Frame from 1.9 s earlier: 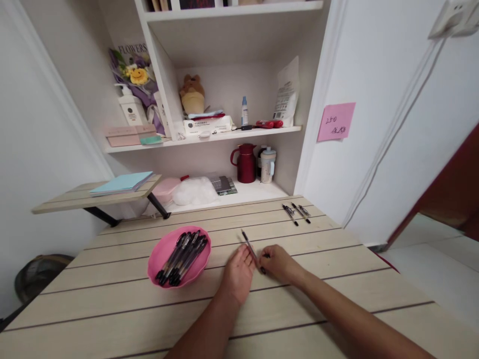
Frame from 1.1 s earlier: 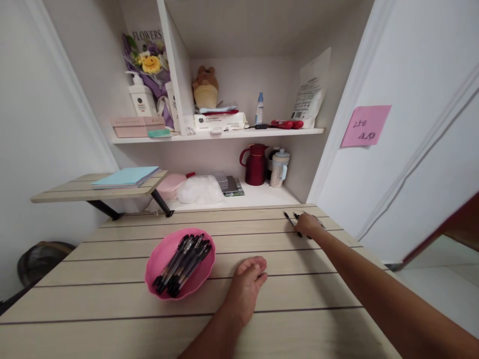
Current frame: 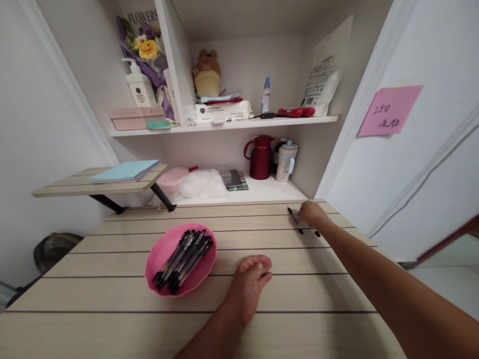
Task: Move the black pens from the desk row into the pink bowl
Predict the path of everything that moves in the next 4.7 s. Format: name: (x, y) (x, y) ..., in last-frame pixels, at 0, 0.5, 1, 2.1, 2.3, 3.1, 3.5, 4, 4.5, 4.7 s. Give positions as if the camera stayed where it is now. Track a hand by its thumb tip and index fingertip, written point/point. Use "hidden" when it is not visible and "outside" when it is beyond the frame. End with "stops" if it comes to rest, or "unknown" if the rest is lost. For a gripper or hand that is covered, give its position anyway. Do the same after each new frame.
black gel pen: (312, 226) (312, 226) (312, 226) (315, 230) (315, 230) (315, 229) (314, 229) (307, 217) stops
black gel pen: hidden hidden (324, 223) hidden hidden hidden hidden (317, 214) stops
right hand: (298, 215)/(301, 214) (298, 213)/(301, 215) (310, 206)/(311, 206) (299, 220)/(299, 218) (299, 218)/(300, 218) (296, 215)/(299, 212) (301, 213)/(300, 213) (307, 233)/(307, 229) (312, 224)/(313, 226) (308, 223)/(311, 228)

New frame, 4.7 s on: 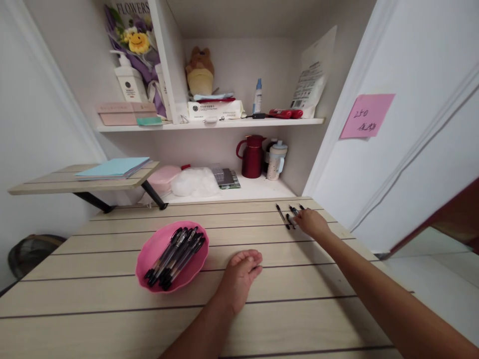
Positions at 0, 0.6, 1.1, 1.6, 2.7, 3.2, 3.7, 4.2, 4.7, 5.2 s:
black gel pen: hidden hidden hidden hidden hidden hidden hidden hidden (181, 244) (254, 280)
left hand: (253, 257)/(255, 254) (253, 258)/(255, 254) (252, 258)/(256, 254) (253, 258)/(255, 254) (253, 258)/(255, 254) (254, 259)/(256, 254) (258, 255)/(256, 250) (187, 252)/(183, 252) (187, 252)/(181, 255) (263, 271)/(256, 274)
right hand: (296, 219)/(299, 223) (292, 218)/(294, 218) (297, 215)/(299, 218) (291, 222)/(297, 224) (294, 228)/(299, 232) (300, 252)/(303, 259) (294, 257)/(295, 261) (294, 258)/(294, 259) (293, 256)/(294, 260) (278, 234)/(260, 246)

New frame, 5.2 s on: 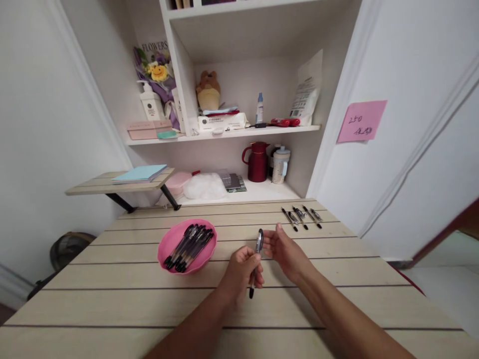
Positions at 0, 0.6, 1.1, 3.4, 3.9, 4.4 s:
black gel pen: (255, 264) (256, 276) (254, 278) stops
clear pen cap with black clip: (260, 240) (264, 251) hidden (280, 212) stops
left hand: (263, 256)/(258, 260) (264, 264)/(265, 270) (260, 262)/(263, 264) stops
right hand: (277, 228)/(262, 239) (266, 234)/(263, 242) (259, 237)/(255, 242) (261, 245)/(260, 256) (262, 247)/(259, 255) (263, 246)/(257, 252)

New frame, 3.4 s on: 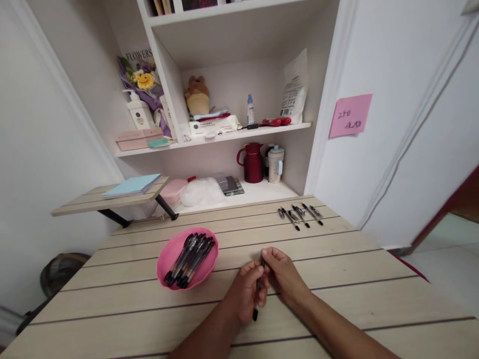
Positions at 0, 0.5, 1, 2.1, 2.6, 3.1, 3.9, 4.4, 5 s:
black gel pen: (259, 286) (258, 289) (258, 289) (258, 286) (260, 286) (259, 287) (257, 297) stops
left hand: (264, 266)/(267, 272) (264, 263)/(267, 273) (263, 263)/(266, 272) (263, 263)/(265, 273) (265, 266)/(268, 274) (264, 265)/(268, 269) (262, 266)/(264, 274) (260, 263)/(265, 273) (260, 262)/(263, 261)
right hand: (264, 251)/(264, 262) (266, 253)/(264, 262) (267, 251)/(261, 258) (268, 251)/(261, 256) (271, 249)/(267, 251) (269, 252)/(264, 252) (263, 257)/(258, 261) (263, 255)/(260, 258) (293, 231)/(289, 231)

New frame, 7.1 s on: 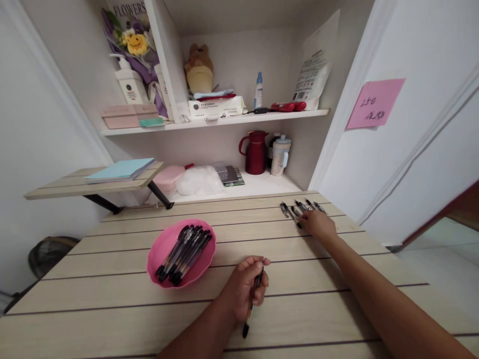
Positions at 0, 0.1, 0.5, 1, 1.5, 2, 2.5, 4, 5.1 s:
black gel pen: (253, 300) (253, 301) (254, 300) (253, 299) (253, 299) (253, 299) (252, 285) (286, 217) (285, 215)
left hand: (263, 263)/(267, 263) (263, 263)/(267, 263) (263, 263)/(267, 263) (263, 263)/(267, 263) (263, 263)/(267, 263) (263, 263)/(267, 264) (247, 252)/(247, 249) (249, 253)/(255, 249) unknown
right hand: (302, 220)/(302, 222) (303, 221)/(303, 222) (307, 222)/(303, 223) (308, 220)/(304, 218) (303, 221)/(305, 224) (306, 220)/(309, 223) (259, 305)/(269, 313) (292, 229)/(293, 232) (291, 227)/(291, 226)

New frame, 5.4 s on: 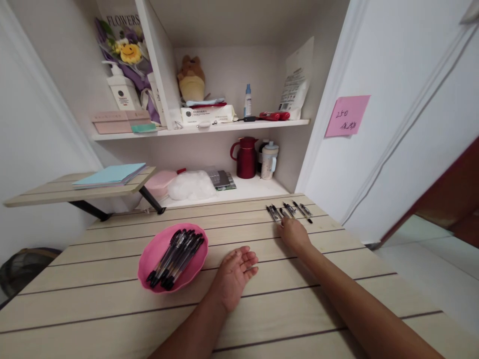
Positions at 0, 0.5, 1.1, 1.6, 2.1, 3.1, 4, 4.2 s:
black gel pen: (302, 212) (298, 204) (297, 203) (298, 204) (297, 203) (297, 204) (302, 211) (302, 211)
left hand: (241, 252)/(247, 249) (240, 252)/(247, 249) (240, 252)/(247, 250) (240, 252)/(247, 249) (240, 252)/(247, 250) (241, 252)/(247, 249) (245, 254)/(249, 253) (251, 261)/(255, 277)
right hand: (282, 225)/(283, 227) (301, 208)/(296, 205) (300, 211)/(295, 210) (301, 215)/(301, 216) (298, 215)/(300, 217) (298, 214)/(299, 218) (295, 225)/(299, 230) (273, 247)/(279, 257)

